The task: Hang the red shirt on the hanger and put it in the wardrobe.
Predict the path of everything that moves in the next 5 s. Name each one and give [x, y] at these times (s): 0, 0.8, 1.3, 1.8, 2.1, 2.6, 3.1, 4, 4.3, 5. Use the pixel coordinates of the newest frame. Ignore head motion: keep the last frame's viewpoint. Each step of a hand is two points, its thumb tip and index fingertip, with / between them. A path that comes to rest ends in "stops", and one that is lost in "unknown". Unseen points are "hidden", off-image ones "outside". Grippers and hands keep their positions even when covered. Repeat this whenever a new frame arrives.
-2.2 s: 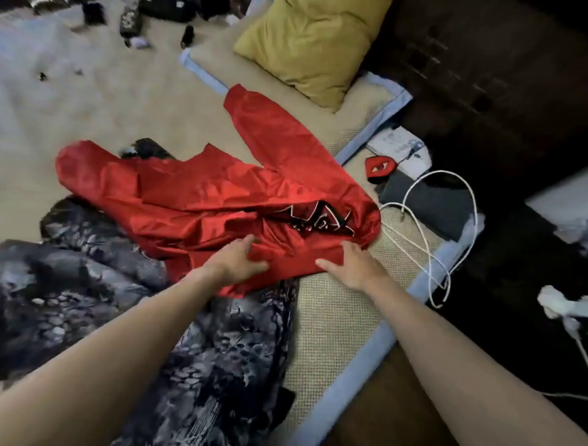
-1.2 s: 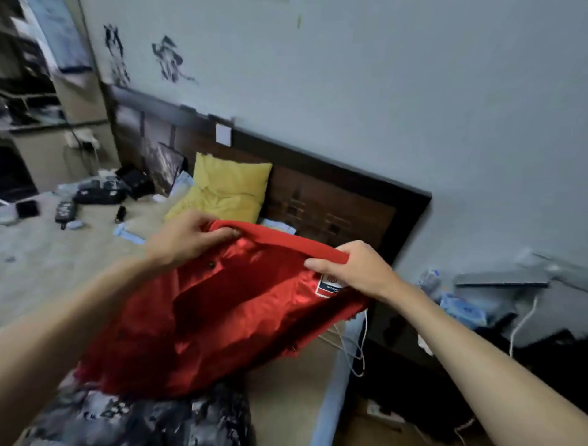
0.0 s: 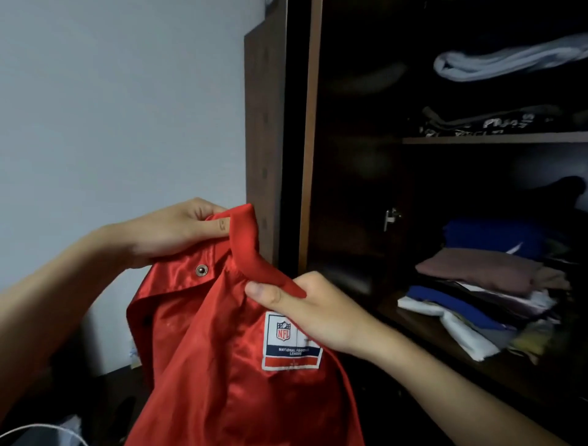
red satin shirt: [234, 354] [116, 258] [199, 217] [263, 203] [280, 203] [303, 199] [302, 198] [287, 212] [277, 213] [258, 199]
pale blue plastic hanger: hidden [370, 181] [370, 181] [370, 181] [370, 181] [369, 173] [359, 178] [315, 209] [296, 222] [301, 217]
left hand: [252, 223]/[246, 249] [147, 202]/[141, 218] [212, 189]/[219, 198] [292, 173]/[296, 181] [317, 173]/[319, 179] [340, 175]/[340, 183] [338, 174]/[337, 181] [331, 172]/[337, 184] [324, 173]/[331, 185] [300, 180]/[306, 190]
right hand: [249, 286]/[286, 321] [167, 234]/[177, 258] [242, 198]/[255, 220] [304, 196]/[307, 213] [315, 199]/[316, 212] [370, 174]/[380, 176] [357, 172]/[359, 183] unknown

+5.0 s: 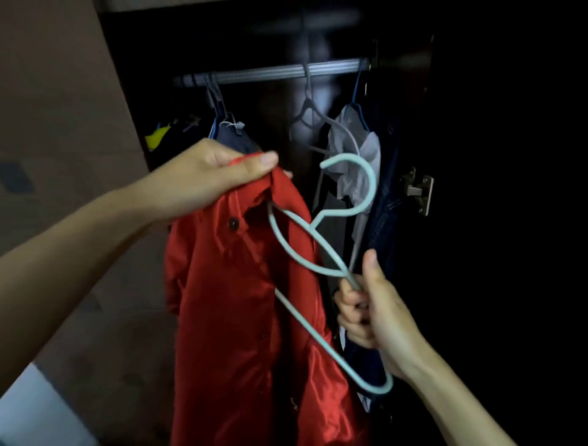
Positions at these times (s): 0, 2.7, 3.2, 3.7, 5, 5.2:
red satin shirt: [253, 317] [129, 306] [160, 333] [191, 317] [235, 325] [224, 334]
pale blue plastic hanger: [311, 262] [224, 187] [204, 192] [190, 196] [252, 206] [245, 219]
left hand: [276, 164]/[289, 187] [158, 137]/[187, 147] unknown
right hand: [369, 254]/[358, 307] [218, 310]/[220, 293] [320, 228]/[300, 239] [319, 202]/[324, 215] [281, 217]/[282, 181] [251, 227]/[261, 187]

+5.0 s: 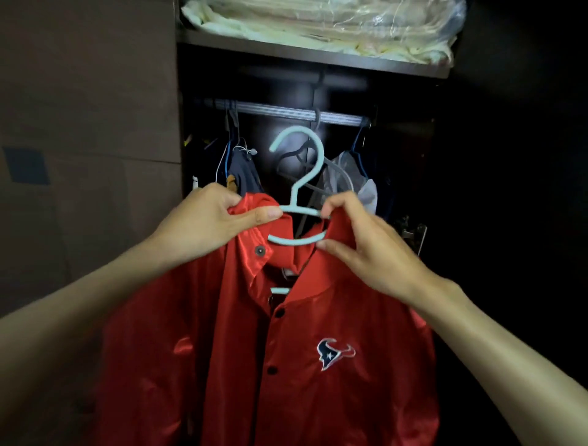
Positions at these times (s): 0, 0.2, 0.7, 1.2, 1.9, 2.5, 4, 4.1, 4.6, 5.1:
red satin shirt: [271, 340] [262, 348] [267, 352] [273, 346] [282, 344] [281, 359] [280, 358] [281, 360] [280, 366] [280, 369]
pale blue plastic hanger: [296, 232] [288, 242] [294, 245] [302, 239] [307, 239] [297, 251] [295, 259] [296, 259] [294, 263] [293, 266]
left hand: [281, 210]/[225, 229] [286, 223]/[219, 236] [275, 252]/[280, 211] [280, 280]/[289, 273] [298, 312]/[292, 306] [268, 309]/[272, 307] [275, 301]/[271, 297] [276, 302]/[272, 299] [273, 309]/[283, 297] [275, 319]/[287, 298]
right hand: [317, 244]/[324, 214] [294, 250]/[302, 216] [302, 232]/[304, 241] [312, 226]/[310, 234] [316, 227]/[314, 235] [306, 236]/[308, 244] [305, 248]/[304, 255] [306, 248]/[305, 254] [302, 251]/[302, 257] [304, 255]/[303, 261]

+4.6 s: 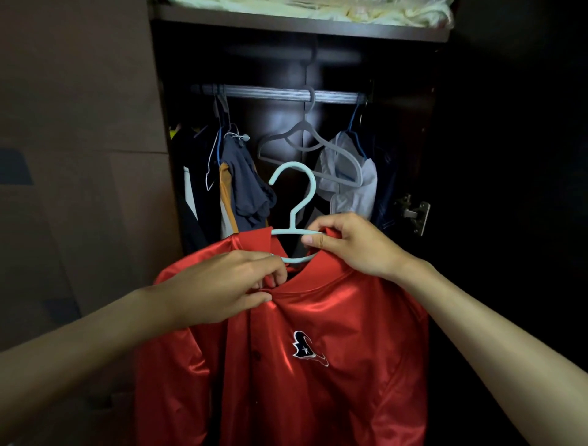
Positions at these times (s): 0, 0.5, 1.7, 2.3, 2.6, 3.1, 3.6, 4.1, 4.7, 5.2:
red satin shirt: [285, 354] [285, 357] [285, 359] [289, 366] [289, 372] [297, 369] [310, 371] [292, 373] [279, 403] [298, 406]
pale blue plastic hanger: [293, 250] [293, 253] [291, 259] [291, 267] [289, 271] [320, 275] [346, 270] [309, 240] [312, 269] [323, 284]
left hand: [274, 298]/[283, 286] [277, 308]/[287, 286] [277, 308]/[260, 305] [283, 317]/[283, 311] [280, 322]/[283, 313] [296, 304]/[307, 302] [267, 320]/[267, 316] [325, 324]/[281, 318] [280, 223]/[273, 215] [298, 244]/[302, 248]
right hand: [301, 237]/[302, 243] [304, 240]/[303, 247] [301, 247]/[301, 254] [300, 256]/[302, 263] [293, 261]/[296, 269] [304, 283]/[319, 299] [344, 272]/[340, 279] [300, 220]/[300, 235] [295, 244]/[300, 253] [310, 260]/[314, 259]

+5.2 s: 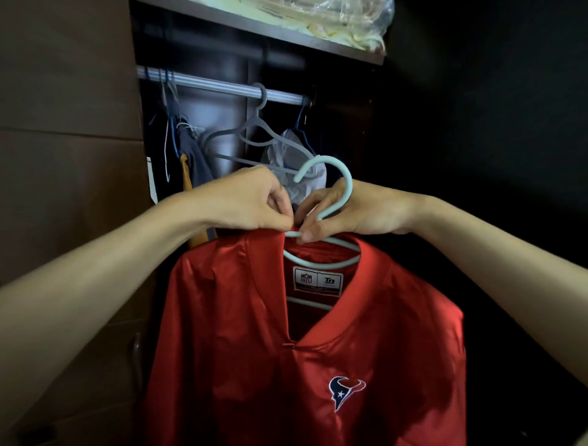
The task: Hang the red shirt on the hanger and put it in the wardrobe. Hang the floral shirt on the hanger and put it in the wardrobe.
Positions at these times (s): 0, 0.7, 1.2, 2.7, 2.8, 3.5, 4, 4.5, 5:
red satin shirt: [308, 354] [321, 338] [301, 334] [226, 192] [228, 190] [234, 203] [246, 219] [259, 230] hidden
pale blue plastic hanger: [317, 255] [342, 237] [312, 232] [230, 84] [227, 84] [233, 105] [241, 104] [241, 104] hidden
left hand: [290, 225]/[294, 228] [318, 198]/[311, 201] [281, 210]/[285, 198] [230, 131]/[215, 120] [232, 139]/[221, 130] [244, 149]/[237, 148] [256, 162]/[236, 148] [353, 225]/[348, 218] outside
right hand: [307, 236]/[305, 236] [331, 219]/[331, 208] [305, 219]/[314, 214] [220, 106]/[224, 95] [216, 109]/[222, 96] [221, 112]/[231, 121] [224, 129]/[233, 128] [374, 221]/[370, 218] outside

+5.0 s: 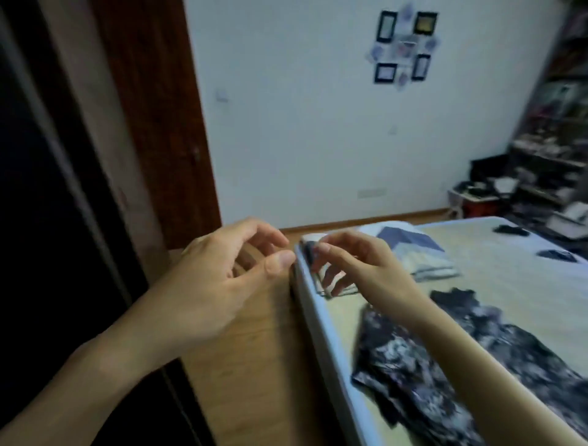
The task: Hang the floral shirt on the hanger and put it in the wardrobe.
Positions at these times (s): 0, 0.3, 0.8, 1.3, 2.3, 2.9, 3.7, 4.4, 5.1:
dark floral shirt: [469, 372] [469, 372] [469, 372] [469, 372] [509, 322] [458, 306] [440, 294] [304, 314] hidden
left hand: [294, 254]/[288, 249] [412, 237]/[403, 239] [446, 328]/[438, 325] [415, 429]/[426, 424] [520, 260]/[546, 243] [494, 224]/[479, 219] [401, 242]/[402, 226] [292, 210]/[283, 254] unknown
right hand: [321, 246]/[319, 255] [442, 250]/[439, 253] [482, 347]/[489, 358] outside outside [478, 224]/[490, 242] [459, 186]/[479, 201] [292, 215]/[289, 231] unknown

